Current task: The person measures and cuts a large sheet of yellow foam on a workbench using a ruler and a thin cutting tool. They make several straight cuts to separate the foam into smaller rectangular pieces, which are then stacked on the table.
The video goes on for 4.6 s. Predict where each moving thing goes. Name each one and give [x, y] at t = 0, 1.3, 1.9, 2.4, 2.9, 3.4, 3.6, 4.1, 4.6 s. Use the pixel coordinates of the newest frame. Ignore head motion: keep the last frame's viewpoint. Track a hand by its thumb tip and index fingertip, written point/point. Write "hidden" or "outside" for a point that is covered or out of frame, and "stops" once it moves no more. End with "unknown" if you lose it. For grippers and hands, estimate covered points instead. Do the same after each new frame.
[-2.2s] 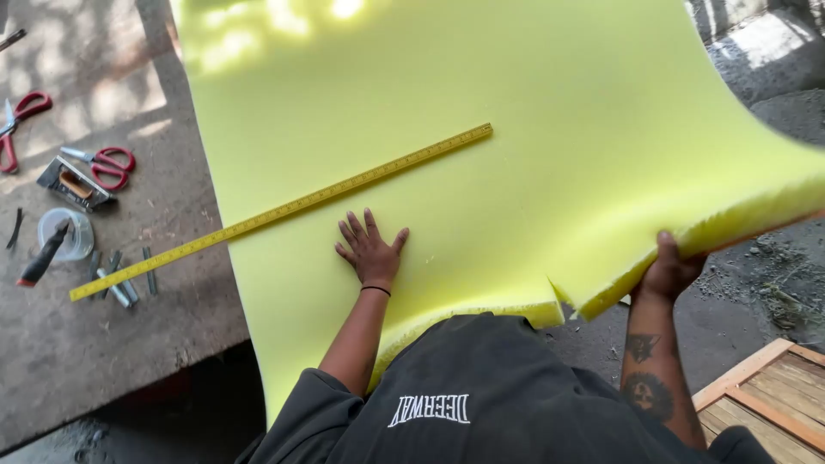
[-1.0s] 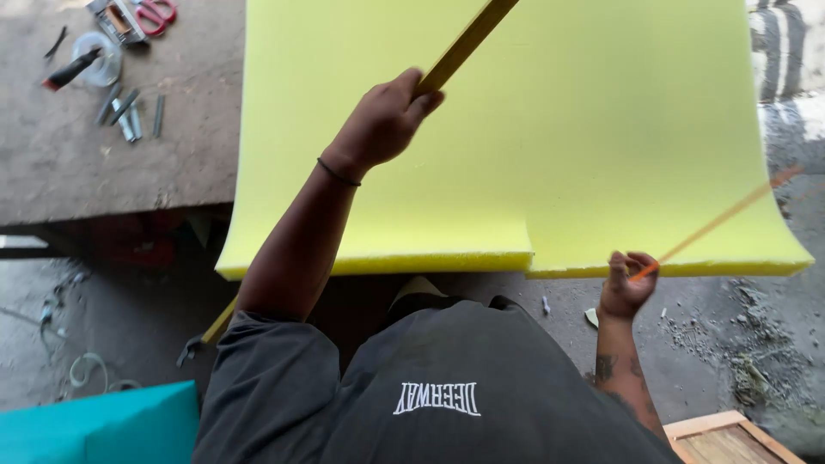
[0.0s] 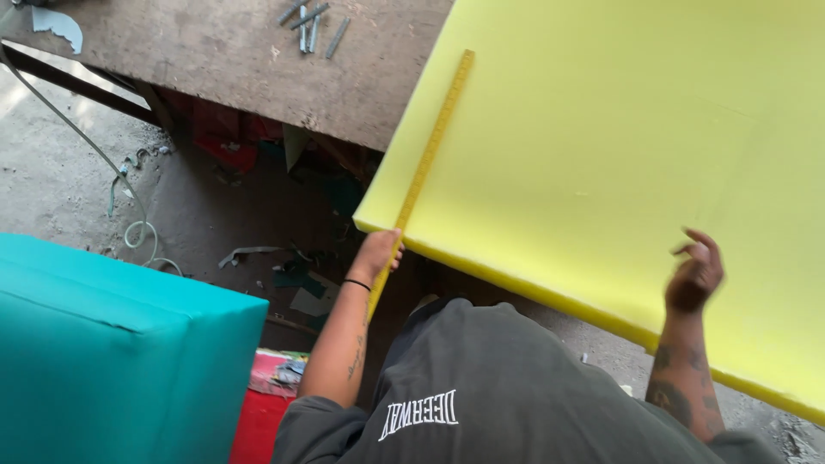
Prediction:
long yellow ruler: [404, 219] [405, 184] [412, 173] [413, 172] [412, 171] [411, 172] [411, 173] [417, 179] [505, 214]
thin orange hacksaw blade: hidden [437, 79] [427, 120] [430, 125] [419, 119] [437, 124] [407, 113] [441, 116] [675, 188]
left hand: [397, 228]/[401, 248] [394, 236]/[396, 253] [393, 234]/[394, 252] [393, 235]/[394, 254] [393, 234]/[394, 253] [393, 235]/[394, 253] [393, 235]/[394, 254] [398, 236]/[399, 258] [477, 272]/[485, 287]
right hand: [701, 249]/[676, 250] [471, 117]/[468, 106] [459, 136]/[452, 129] [450, 138]/[445, 131] [441, 132]/[437, 127] [465, 137]/[461, 133] [441, 129]/[438, 126] [470, 138]/[466, 129] [678, 245]/[685, 234]

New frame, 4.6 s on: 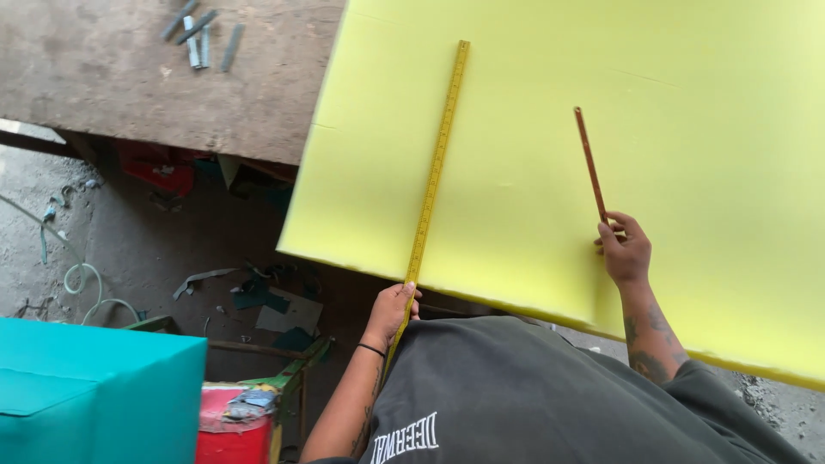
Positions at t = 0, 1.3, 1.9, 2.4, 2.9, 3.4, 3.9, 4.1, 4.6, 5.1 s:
long yellow ruler: [424, 222] [565, 266] [563, 261] [559, 259] [554, 259] [541, 281] [558, 21] outside hidden hidden
thin orange hacksaw blade: [592, 169] [656, 216] [641, 215] [635, 209] [621, 205] [734, 200] [559, 187] [484, 155] [328, 128] [327, 129]
left hand: [411, 282]/[421, 295] [533, 308]/[533, 324] [531, 309]/[531, 323] [529, 309]/[533, 324] [525, 309]/[531, 324] [507, 300]/[499, 307] [494, 57]/outside [369, 94]/[363, 68] [320, 161]/[328, 106] [316, 158]/[325, 97]
right hand: [601, 225]/[607, 214] [714, 240]/[707, 234] [698, 236]/[688, 228] [689, 229]/[682, 220] [676, 222]/[667, 213] [768, 250]/[769, 242] [608, 228]/[602, 222] [531, 190]/[525, 181] [360, 137]/[351, 136] [354, 138]/[347, 138]

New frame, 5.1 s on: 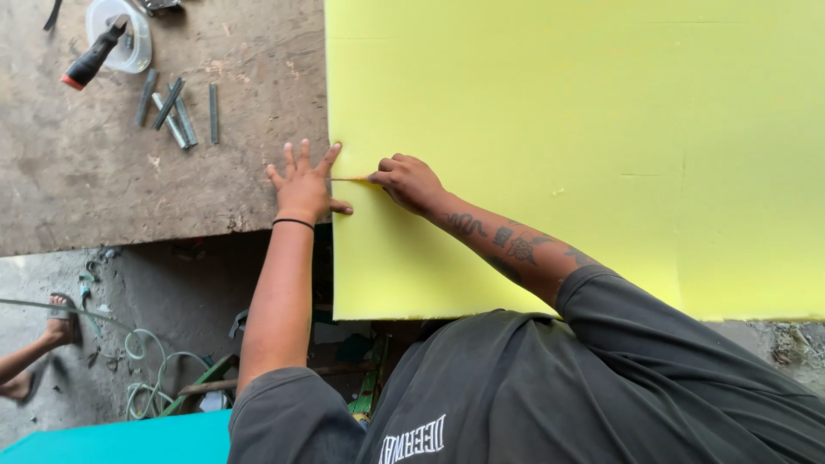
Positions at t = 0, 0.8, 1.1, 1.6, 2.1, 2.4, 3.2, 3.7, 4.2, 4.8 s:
thin orange hacksaw blade: [352, 179] [437, 182] [491, 182] [612, 179] [823, 177] [554, 171] [388, 180] [625, 174] outside [369, 184]
left hand: [351, 214]/[339, 145] [351, 216]/[339, 151] [349, 214]/[337, 151] [338, 198]/[335, 149] [356, 210]/[336, 150] [354, 214]/[328, 159] [357, 217]/[351, 160] [350, 216]/[341, 158] [359, 215]/[339, 157] [353, 223]/[342, 174]
right hand: [383, 180]/[376, 183] [491, 185]/[485, 187] [552, 186]/[545, 187] [672, 182]/[664, 184] outside [623, 180]/[621, 176] [427, 178]/[425, 182] [676, 176]/[676, 182] outside [413, 182]/[409, 189]

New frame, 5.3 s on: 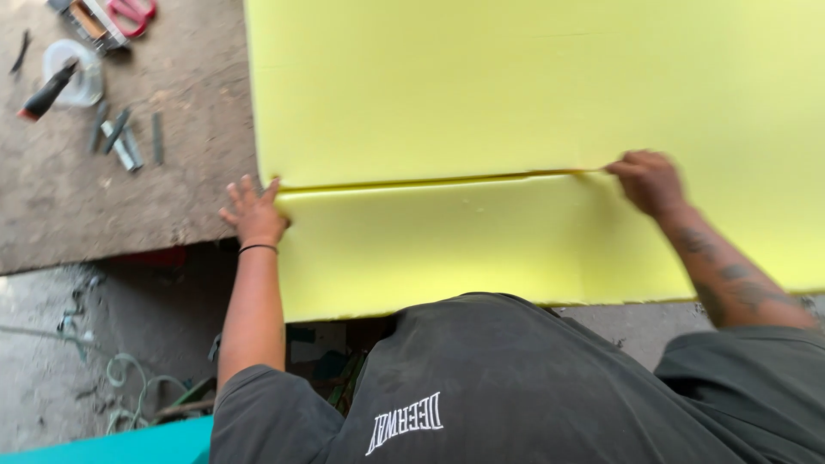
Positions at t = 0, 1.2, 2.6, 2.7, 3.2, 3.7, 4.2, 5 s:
thin orange hacksaw blade: [574, 171] [585, 85] [581, 108] [581, 116] [579, 124] [578, 180] [572, 268] hidden
left hand: [284, 220]/[277, 182] [560, 54]/[555, 26] [564, 50]/[565, 21] [564, 52]/[567, 23] [565, 101]/[565, 63] [559, 178]/[566, 111] [557, 177]/[566, 111] [526, 178]/[525, 137]
right hand: [619, 169]/[612, 173] [585, 152]/[587, 131] [585, 155]/[583, 137] [583, 166]/[581, 150] [582, 163]/[578, 150] [581, 221]/[576, 206] [575, 301]/[574, 283] unknown

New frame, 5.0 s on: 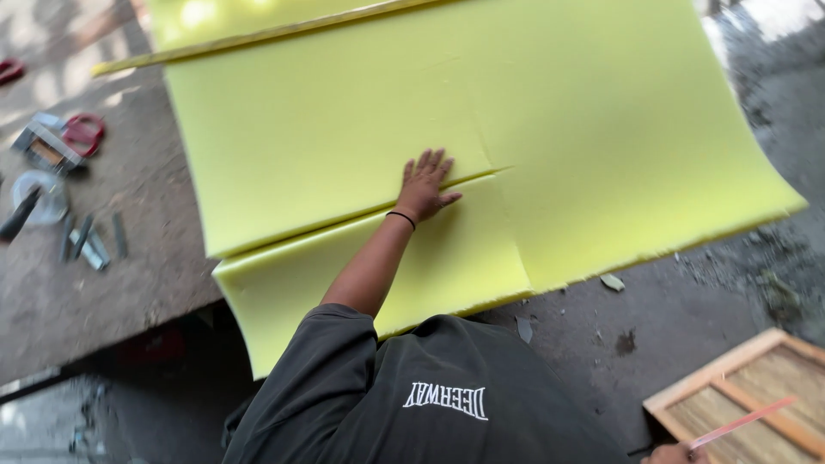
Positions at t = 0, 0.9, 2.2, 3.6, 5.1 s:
thin orange hacksaw blade: hidden [204, 131] [202, 140] [335, 99] [364, 64]
left hand: [459, 192]/[449, 157] [280, 159]/[256, 150] [284, 164]/[256, 148] [281, 163]/[253, 147] [218, 176]/[200, 182]

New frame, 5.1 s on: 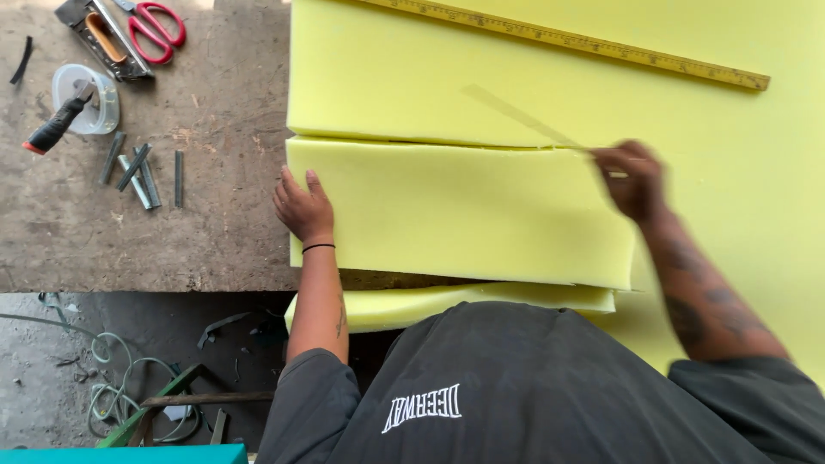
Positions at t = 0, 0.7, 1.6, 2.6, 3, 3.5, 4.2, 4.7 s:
thin orange hacksaw blade: [535, 124] [496, 150] [808, 130] [701, 126] [711, 153] stops
rectangular yellow foam piece: [432, 303] [432, 303] [432, 303] [432, 303] [430, 299] [442, 295] [441, 237] [544, 151]
rectangular yellow foam piece: [462, 210] [458, 216] [457, 249] [170, 230] [367, 136] [204, 335] outside [300, 385]
left hand: [310, 173]/[284, 169] [310, 172]/[290, 170] [284, 246]/[263, 233] outside [184, 276]/[199, 272] outside outside outside/[335, 423]
right hand: [596, 161]/[592, 155] [540, 155]/[532, 155] [811, 204]/[800, 200] [691, 185]/[708, 182] [555, 300]/[548, 270] [539, 313]/[523, 274] [550, 303]/[565, 252] [517, 277]/[542, 249]

